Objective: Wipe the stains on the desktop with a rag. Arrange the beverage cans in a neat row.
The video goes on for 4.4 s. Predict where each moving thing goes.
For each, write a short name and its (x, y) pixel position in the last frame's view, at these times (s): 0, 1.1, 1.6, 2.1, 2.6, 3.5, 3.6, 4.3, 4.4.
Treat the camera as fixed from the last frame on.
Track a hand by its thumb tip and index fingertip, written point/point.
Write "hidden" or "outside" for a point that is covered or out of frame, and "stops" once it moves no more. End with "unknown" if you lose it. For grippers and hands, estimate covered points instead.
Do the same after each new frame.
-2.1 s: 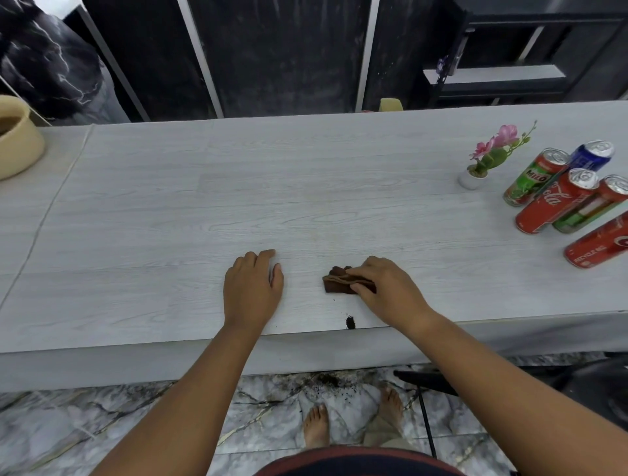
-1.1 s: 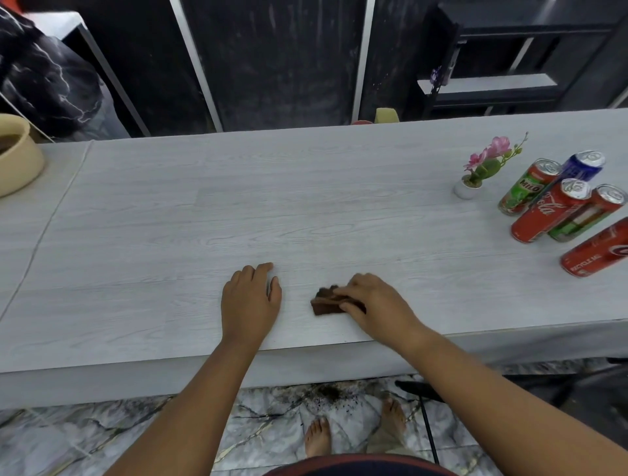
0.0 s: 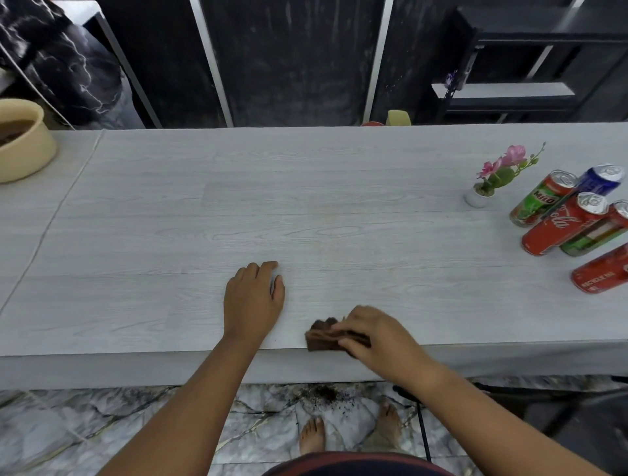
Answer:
brown rag: (332, 336) (362, 297) (364, 302) (381, 344) (542, 437) outside outside outside outside
left hand: (274, 279)/(270, 265) (295, 280)/(290, 264) (346, 300)/(349, 286) (362, 345)/(361, 335) (505, 411)/(515, 411) outside outside (574, 439)/(577, 411) (545, 400)/(549, 375)
right hand: (342, 341)/(333, 326) (374, 298)/(374, 274) (386, 319)/(382, 300) (406, 354)/(398, 338) (558, 444)/(554, 431) outside outside (607, 451)/(623, 437) (586, 422)/(605, 408)

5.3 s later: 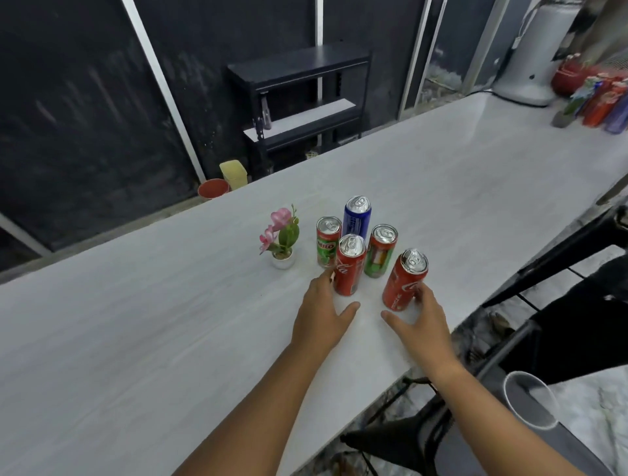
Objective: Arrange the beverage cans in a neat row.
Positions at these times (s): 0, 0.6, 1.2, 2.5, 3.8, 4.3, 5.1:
red Coca-Cola can: (348, 265) (300, 286) (114, 357) (103, 376) stops
red Coca-Cola can: (404, 280) (362, 286) (180, 334) (161, 341) stops
green Milo can: (328, 241) (328, 241) (328, 241) (328, 241) (328, 241) (328, 240) (242, 334)
green Milo can: (380, 250) (380, 250) (380, 250) (380, 250) (380, 250) (379, 249) (318, 280)
left hand: (361, 300)/(332, 267) (315, 306)/(284, 285) (155, 366)/(116, 360) (146, 392)/(103, 389) (308, 316)/(291, 297) (342, 258)/(321, 243) (270, 349)/(241, 335)
right hand: (383, 312)/(409, 283) (342, 315)/(358, 288) (184, 369)/(194, 334) (170, 373)/(188, 338) (353, 297)/(373, 277) (356, 260)/(384, 254) (302, 306)/(318, 281)

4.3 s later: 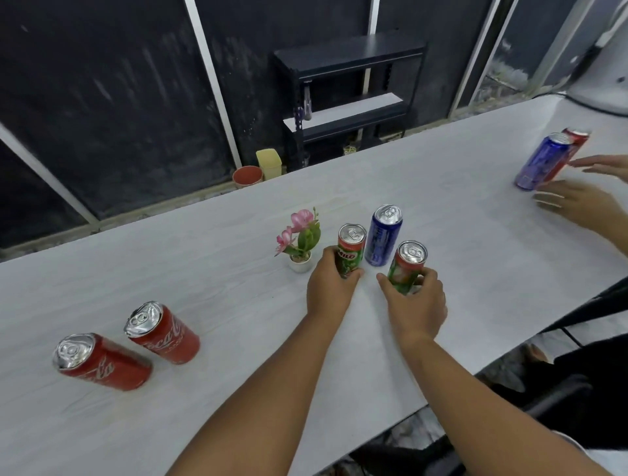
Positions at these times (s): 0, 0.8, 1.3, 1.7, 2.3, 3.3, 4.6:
green Milo can: (349, 249) (246, 340) (113, 423) (31, 419) (33, 394) stops
green Milo can: (406, 266) (340, 287) (242, 310) (234, 310) (227, 309) (227, 310) (218, 317)
left hand: (363, 270)/(342, 251) (272, 360)/(244, 341) (148, 437)/(113, 418) (78, 424)/(41, 418) (84, 399)/(40, 397) (81, 402)/(41, 398) (275, 384)/(267, 365)
right hand: (378, 275)/(411, 272) (312, 318)/(333, 293) (215, 351)/(227, 322) (209, 354)/(223, 320) (209, 353)/(225, 320) (214, 348)/(229, 316) (366, 254)/(392, 224)

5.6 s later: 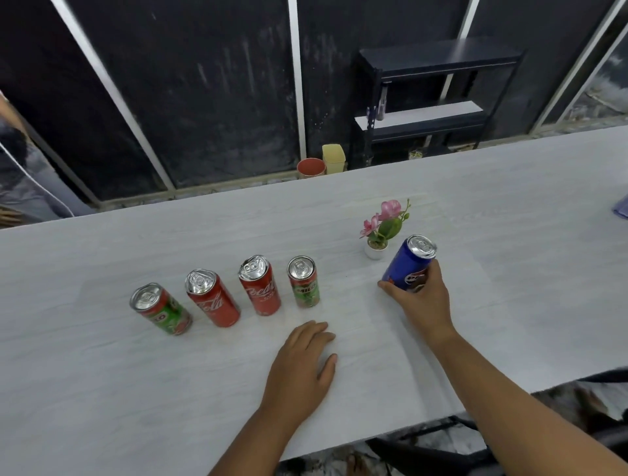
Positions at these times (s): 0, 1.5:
blue Pepsi can: (409, 264) (346, 272)
left hand: (332, 355)/(333, 336) (271, 385)/(277, 363)
right hand: (380, 283)/(412, 261) (338, 299)/(356, 276)

